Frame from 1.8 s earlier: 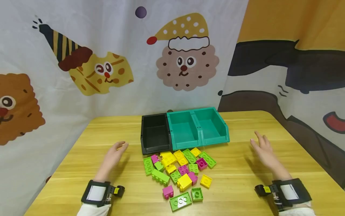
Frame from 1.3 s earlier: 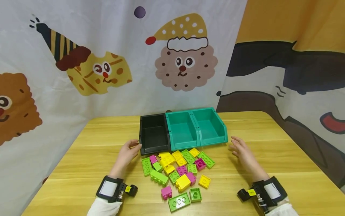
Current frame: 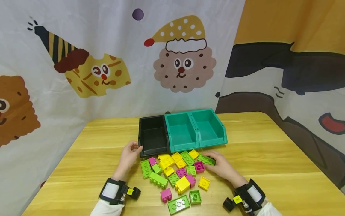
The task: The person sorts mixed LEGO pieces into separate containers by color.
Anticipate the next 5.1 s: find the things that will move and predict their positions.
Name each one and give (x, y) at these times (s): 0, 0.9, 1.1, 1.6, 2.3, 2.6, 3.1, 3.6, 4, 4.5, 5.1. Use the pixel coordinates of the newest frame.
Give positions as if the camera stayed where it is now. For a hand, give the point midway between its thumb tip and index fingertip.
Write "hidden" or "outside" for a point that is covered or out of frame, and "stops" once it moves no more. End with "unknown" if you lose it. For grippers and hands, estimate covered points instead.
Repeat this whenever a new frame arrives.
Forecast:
long lime green LEGO plate: (206, 160) (210, 156) (210, 157) (214, 147) (215, 127) (210, 129) (206, 133) (203, 134) stops
right hand: (205, 161) (209, 158) (210, 159) (215, 149) (217, 127) (212, 129) (210, 133) (206, 137) (206, 133) (209, 133) (205, 143)

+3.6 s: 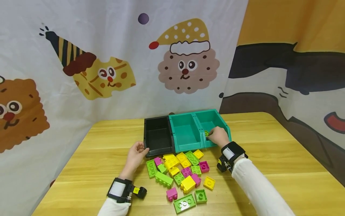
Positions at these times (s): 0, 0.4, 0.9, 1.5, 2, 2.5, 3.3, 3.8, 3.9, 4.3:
magenta square LEGO brick: (204, 167) (204, 167) (204, 167) (204, 167) (204, 167) (204, 165) (204, 164) (204, 162) (203, 158) (201, 146)
right hand: (210, 137) (210, 134) (213, 133) (209, 143) (204, 155) (202, 169) (203, 168) (202, 167) (202, 161) (200, 148)

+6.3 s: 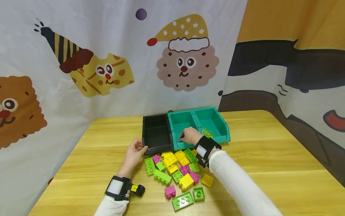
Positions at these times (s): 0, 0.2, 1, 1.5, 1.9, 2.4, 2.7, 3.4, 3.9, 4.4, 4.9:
yellow square LEGO plate: (208, 181) (208, 181) (208, 181) (208, 181) (208, 181) (208, 181) (207, 180) (206, 178) (206, 176) (204, 164) (203, 158)
right hand: (183, 140) (182, 137) (186, 139) (195, 147) (198, 157) (205, 176) (206, 179) (205, 182) (205, 180) (201, 168) (202, 161)

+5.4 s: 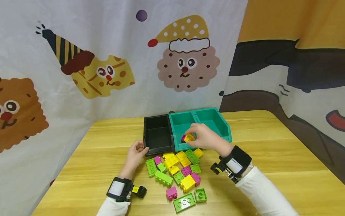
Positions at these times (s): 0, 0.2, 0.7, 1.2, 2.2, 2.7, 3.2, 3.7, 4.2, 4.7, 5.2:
yellow square LEGO plate: (189, 138) (176, 134) (160, 140) (158, 143) (160, 144) stops
right hand: (187, 141) (174, 137) (158, 143) (158, 145) (154, 151) (159, 157) (172, 163) (189, 160) (200, 158) (200, 160) (206, 162)

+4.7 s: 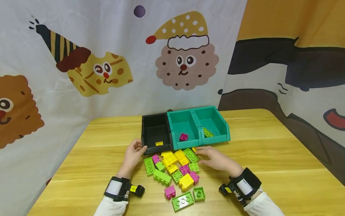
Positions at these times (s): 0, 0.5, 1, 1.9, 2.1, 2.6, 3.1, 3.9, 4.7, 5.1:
yellow square LEGO plate: (195, 151) (201, 156) (204, 158) (203, 155) (202, 154) (195, 144) (174, 130) (152, 139) (154, 143) (157, 141)
right hand: (199, 159) (204, 161) (202, 161) (202, 157) (201, 156) (193, 146) (173, 132) (150, 142) (154, 144) (151, 149)

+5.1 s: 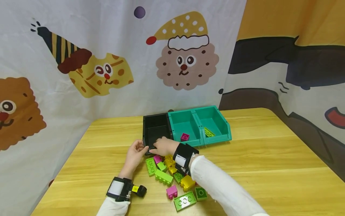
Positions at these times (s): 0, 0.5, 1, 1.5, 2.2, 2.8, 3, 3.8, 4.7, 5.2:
long lime green LEGO plate: (192, 156) (192, 156) (192, 156) (192, 156) (192, 156) (191, 154) (193, 154) (201, 156) (200, 154) (201, 148)
right hand: (153, 149) (153, 146) (165, 152) (179, 157) (196, 152) (194, 157) (195, 156) (200, 157) (201, 155) (201, 149)

